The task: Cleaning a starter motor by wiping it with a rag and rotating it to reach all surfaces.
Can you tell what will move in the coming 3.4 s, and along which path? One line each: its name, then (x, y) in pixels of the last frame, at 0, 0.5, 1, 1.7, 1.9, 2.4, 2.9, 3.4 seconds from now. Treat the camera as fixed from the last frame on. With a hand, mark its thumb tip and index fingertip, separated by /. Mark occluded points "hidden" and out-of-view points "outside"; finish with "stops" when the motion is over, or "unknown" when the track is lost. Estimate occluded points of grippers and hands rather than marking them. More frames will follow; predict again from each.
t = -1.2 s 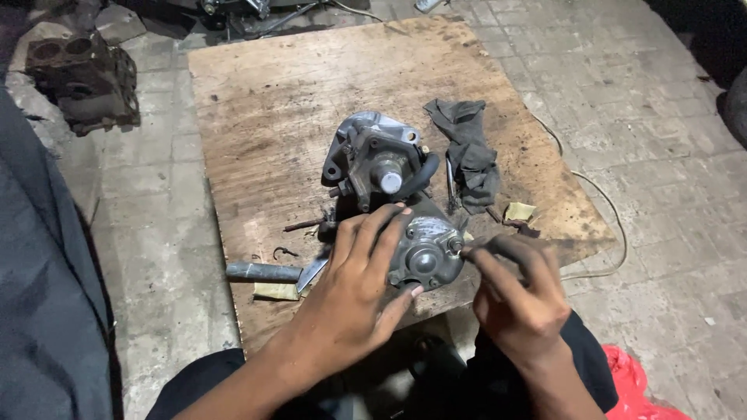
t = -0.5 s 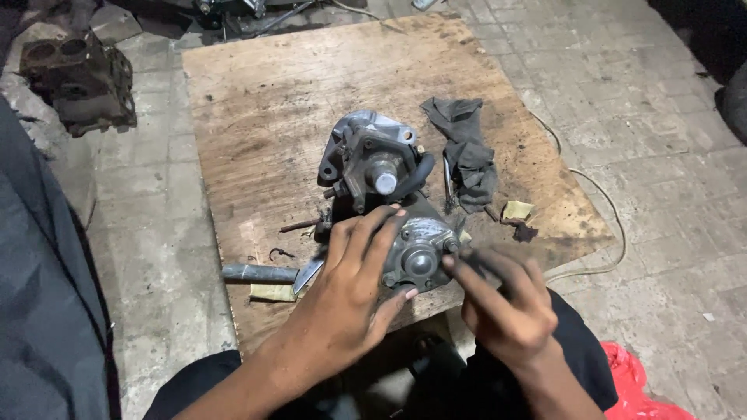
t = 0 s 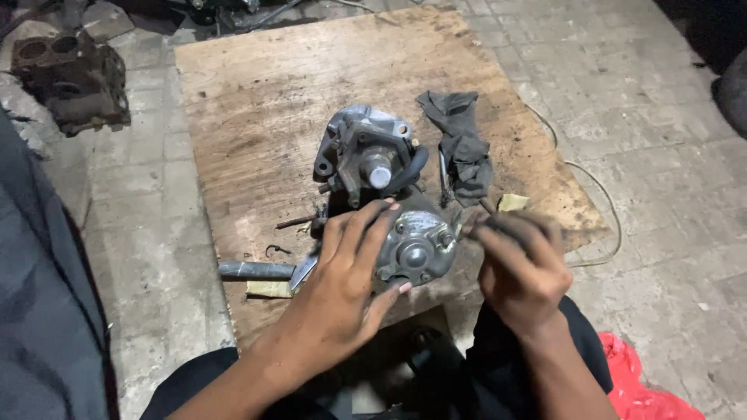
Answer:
right hand: (486, 235)/(475, 232) (494, 236)/(469, 249) (482, 251)/(472, 247) (452, 242)/(458, 244) (455, 239)/(462, 243) (454, 234)/(461, 239) (471, 241)/(473, 242) (474, 235)/(481, 236)

